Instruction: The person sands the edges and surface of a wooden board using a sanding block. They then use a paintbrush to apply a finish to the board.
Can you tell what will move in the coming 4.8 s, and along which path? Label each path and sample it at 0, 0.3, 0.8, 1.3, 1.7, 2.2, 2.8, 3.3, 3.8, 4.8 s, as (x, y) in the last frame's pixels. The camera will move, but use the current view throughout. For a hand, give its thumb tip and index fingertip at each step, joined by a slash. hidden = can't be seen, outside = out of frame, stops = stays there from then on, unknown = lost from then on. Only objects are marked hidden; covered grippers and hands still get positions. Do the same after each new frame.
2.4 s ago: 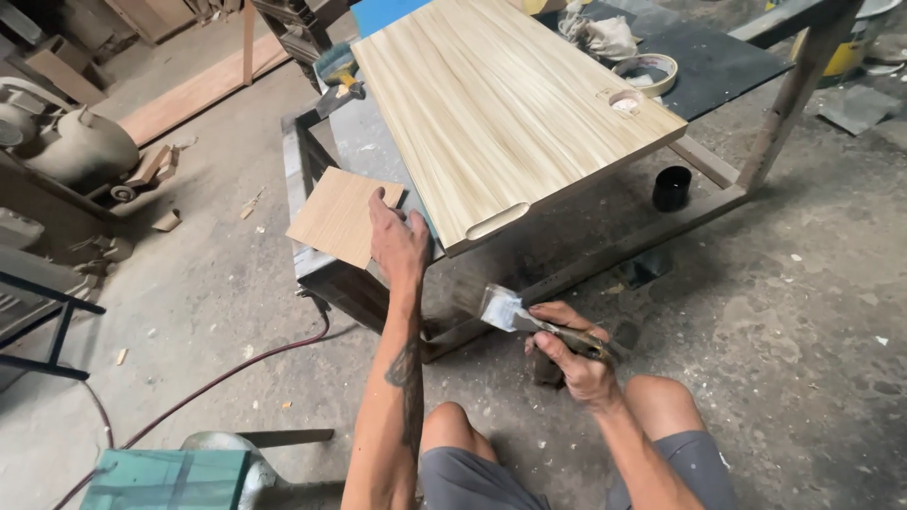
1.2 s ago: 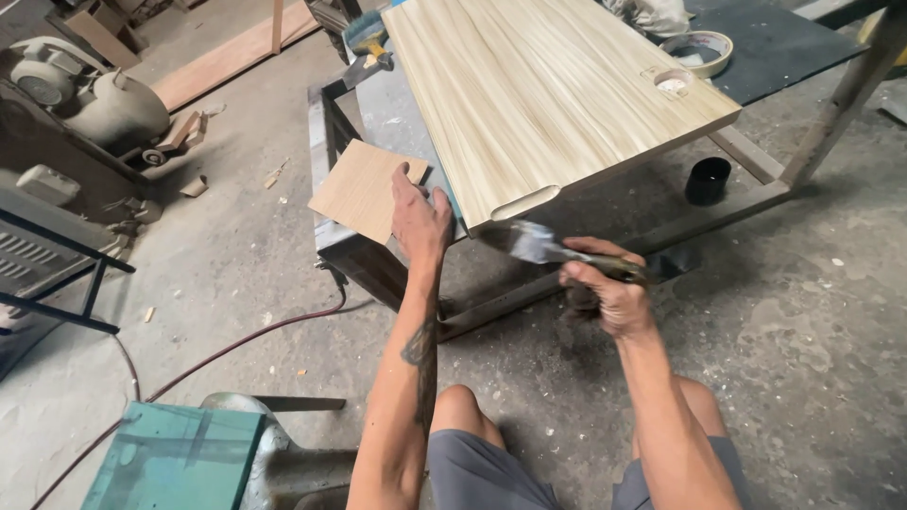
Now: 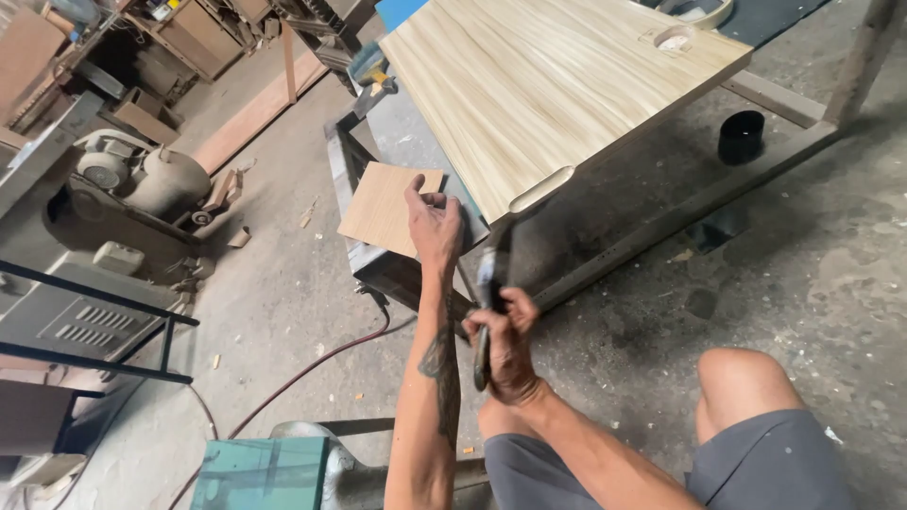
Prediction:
paintbrush with metal ferrule: (488, 295) (540, 292) (558, 294) (615, 229) (663, 178) (780, 118) (824, 167) (764, 149) (629, 232) (587, 336)
dark crumpled rag: (479, 337) (526, 333) (538, 329) (654, 272) (692, 227) (794, 171) (808, 227) (733, 207) (622, 290) (628, 374)
left hand: (448, 200)/(423, 178) (448, 203)/(423, 175) (452, 209)/(422, 181) (452, 204)/(423, 180) (451, 204)/(421, 180) (450, 205)/(420, 182) (452, 204)/(420, 180) (455, 202)/(421, 179) (453, 204)/(419, 180) (429, 215)/(420, 201)
right hand: (473, 323)/(476, 315) (511, 322)/(518, 317) (543, 321)/(550, 318) (639, 237)/(643, 218) (685, 180)/(689, 168) (800, 117)/(810, 106) (870, 185)/(857, 190) (785, 170)/(790, 173) (646, 261)/(648, 258) (605, 347)/(599, 330)

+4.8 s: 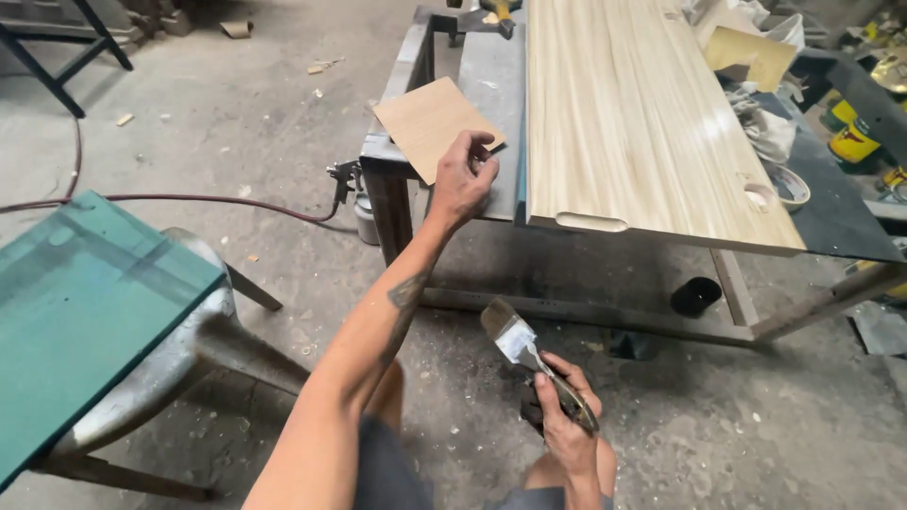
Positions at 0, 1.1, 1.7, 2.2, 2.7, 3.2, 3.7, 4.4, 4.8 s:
paintbrush with metal ferrule: (530, 356) (459, 139) (472, 147) (469, 144) (466, 146) (431, 177) (479, 299) (548, 293) (558, 311)
dark crumpled rag: (540, 405) (518, 292) (540, 261) (486, 269) (510, 254) (462, 300) (473, 358) (549, 351) (554, 368)
left hand: (491, 161)/(492, 144) (480, 151)/(483, 168) (489, 162)/(489, 178) (485, 157)/(485, 175) (483, 158)/(481, 175) (448, 184)/(459, 200) (478, 315)/(486, 318) (501, 173)/(503, 177) (503, 174)/(503, 177)
right hand: (540, 374)/(541, 358) (529, 276)/(542, 274) (541, 245)/(560, 245) (489, 244)/(506, 238) (506, 228)/(520, 227) (440, 295)/(491, 274) (510, 349)/(512, 332) (585, 327)/(578, 315) (584, 357)/(580, 343)

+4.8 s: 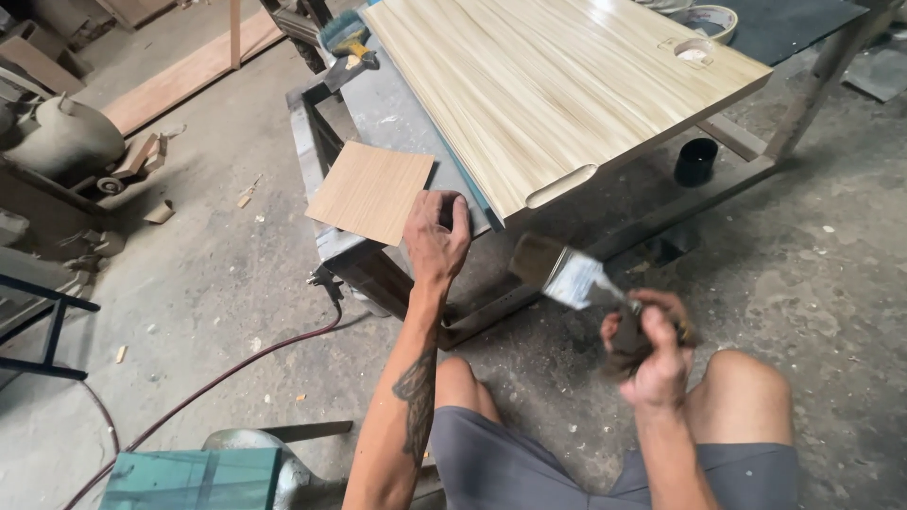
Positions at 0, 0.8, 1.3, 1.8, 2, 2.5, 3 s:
paintbrush with metal ferrule: (595, 285) (513, 335) (541, 299) (559, 298) (565, 285) (614, 261) (611, 259)
dark crumpled rag: (631, 340) (515, 403) (539, 370) (597, 349) (605, 335) (644, 311) (641, 309)
left hand: (458, 199)/(461, 201) (466, 202)/(467, 207) (466, 203)/(467, 208) (469, 205)/(467, 203) (467, 207)/(463, 204) (468, 206)/(462, 207) (469, 219)/(455, 219)
right hand: (651, 312)/(637, 301) (533, 388)/(540, 369) (546, 359)/(552, 346) (606, 323)/(591, 303) (607, 309)/(592, 287) (650, 288)/(635, 266) (644, 289)/(631, 267)

